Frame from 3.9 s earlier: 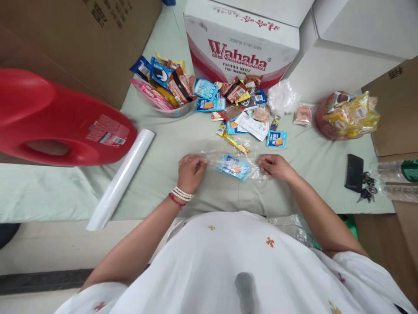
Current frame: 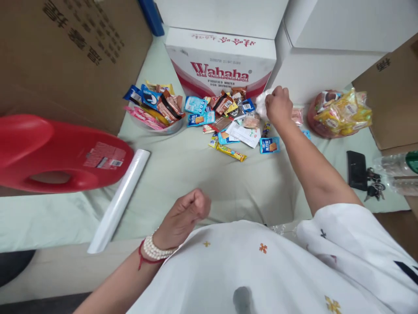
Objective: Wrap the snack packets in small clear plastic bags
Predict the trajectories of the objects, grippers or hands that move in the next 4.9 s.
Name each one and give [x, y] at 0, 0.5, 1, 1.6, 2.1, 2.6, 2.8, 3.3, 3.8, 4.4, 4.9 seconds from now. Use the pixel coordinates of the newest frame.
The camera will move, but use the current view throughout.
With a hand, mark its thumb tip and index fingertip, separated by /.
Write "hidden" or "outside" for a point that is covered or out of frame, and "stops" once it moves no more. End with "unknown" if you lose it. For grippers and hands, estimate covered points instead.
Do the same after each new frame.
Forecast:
clear plastic bag: hidden [230, 172] [234, 170] [226, 174] [231, 173] [241, 174] [241, 174] [238, 175] [223, 176] [227, 185] [232, 175]
left hand: [203, 199]/[197, 213] [229, 170]/[229, 166] [225, 176]/[219, 180] [233, 197]/[231, 201] [232, 189]/[234, 187] [240, 188]/[240, 185] [248, 187]/[247, 184] [232, 172]/[232, 177] [220, 169]/[214, 172] [195, 161]/[207, 169] [198, 159]/[198, 167]

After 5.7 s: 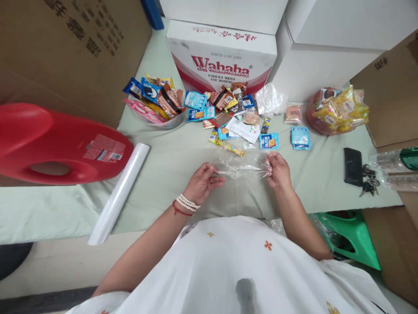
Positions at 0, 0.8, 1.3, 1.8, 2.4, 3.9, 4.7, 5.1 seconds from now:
blue snack packet: [268, 141] [272, 145] [198, 112] [194, 124] [191, 148] [225, 169] stops
blue snack packet: [201, 113] [201, 113] [201, 113] [193, 125] [190, 148] [228, 167] stops
clear plastic bag: [240, 171] [229, 176] [229, 176] [229, 176] [229, 176] [229, 176] [227, 166] [227, 166]
left hand: [218, 167]/[212, 171] [217, 180]/[221, 167] [216, 178]/[220, 165] [216, 177]/[220, 165] [199, 160]/[176, 143] [206, 195]/[208, 187] [206, 162]/[190, 140] [205, 162]/[201, 163]
right hand: [268, 153]/[271, 156] [270, 145]/[274, 143] [198, 110]/[201, 108] [194, 125]/[196, 120] [198, 149]/[192, 147] [247, 190]/[243, 185] [224, 148]/[221, 131] [227, 148]/[225, 134]

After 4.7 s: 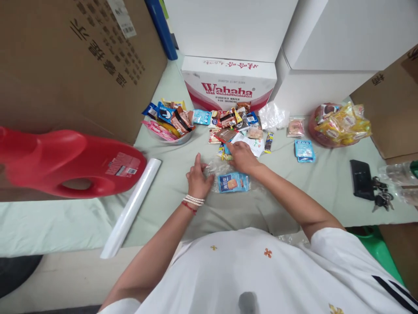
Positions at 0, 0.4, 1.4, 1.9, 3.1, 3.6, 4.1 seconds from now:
blue snack packet: [231, 182] [231, 182] [238, 177] [231, 179] [283, 153] stops
blue snack packet: [235, 182] [235, 182] [238, 177] [232, 179] [283, 153] stops
clear plastic bag: [232, 179] [232, 178] [239, 178] [234, 179] [283, 153] stops
clear plastic bowl: [169, 132] [169, 132] [169, 132] [169, 132] [169, 132] [171, 129] [223, 145]
bunch of assorted snack packets: [168, 120] [168, 120] [168, 120] [168, 120] [168, 120] [167, 117] [220, 129]
left hand: [212, 174]/[197, 154] [211, 174]/[207, 176] [235, 181]/[238, 177] [235, 195]/[243, 183] [198, 200]/[206, 200] [185, 141]/[181, 138] [219, 158]/[212, 153]
right hand: [229, 161]/[227, 145] [232, 161]/[230, 147] [241, 195]/[231, 191] [249, 175]/[250, 176] [290, 144]/[283, 144] [290, 162]/[284, 160] [310, 181]/[305, 178]

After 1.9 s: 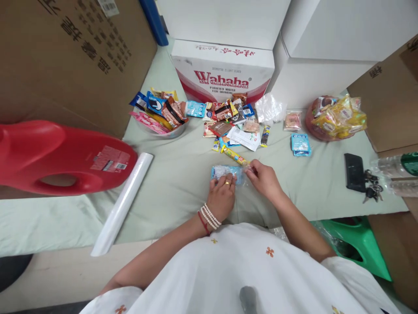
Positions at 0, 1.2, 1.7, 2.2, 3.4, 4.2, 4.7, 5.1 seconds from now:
blue snack packet: [227, 174] [279, 147] stops
blue snack packet: [227, 174] [279, 147] stops
clear plastic bag: [230, 174] [279, 147] stops
clear plastic bag: hidden hidden hidden hidden [294, 121] [227, 189] [218, 187] [213, 180]
clear plastic bowl: [161, 125] [161, 125] [163, 122] [218, 139] [176, 149] stops
bunch of assorted snack packets: [159, 112] [159, 112] [157, 108] [216, 121] [234, 136] stops
red bowl of yellow snacks: [334, 119] [334, 119] [334, 119] [334, 119] [334, 119] [347, 117] [355, 116] [358, 103]
left hand: [231, 190]/[239, 178] [193, 195]/[201, 195] [178, 135]/[173, 132] [214, 152]/[207, 147] [190, 178]/[189, 173] [228, 181]/[229, 185] [216, 181]/[207, 182] [210, 184]/[202, 185]
right hand: [245, 170]/[246, 171] [287, 138]/[279, 138] [286, 157]/[281, 154] [305, 175]/[300, 172] [293, 128]/[287, 133] unknown

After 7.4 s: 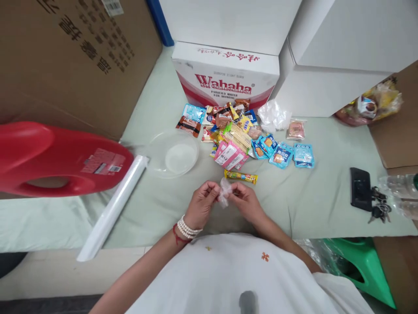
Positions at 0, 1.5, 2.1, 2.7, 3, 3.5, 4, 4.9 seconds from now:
clear plastic bag: [224, 193] [224, 192] [216, 210] [218, 203] [217, 202] [235, 207] [220, 210] [236, 214]
left hand: [220, 186]/[217, 192] [210, 183]/[205, 187] [199, 196]/[199, 205] [207, 206]/[213, 198] [195, 198]/[212, 197] [202, 206]/[209, 208] [179, 210]/[178, 196] [210, 203]/[218, 191]
right hand: [223, 195]/[226, 195] [250, 210]/[250, 211] [264, 183]/[261, 180] [218, 228]/[224, 216] [218, 216]/[220, 217] [268, 219]/[271, 205] [233, 195]/[233, 196] [228, 158]/[219, 153]

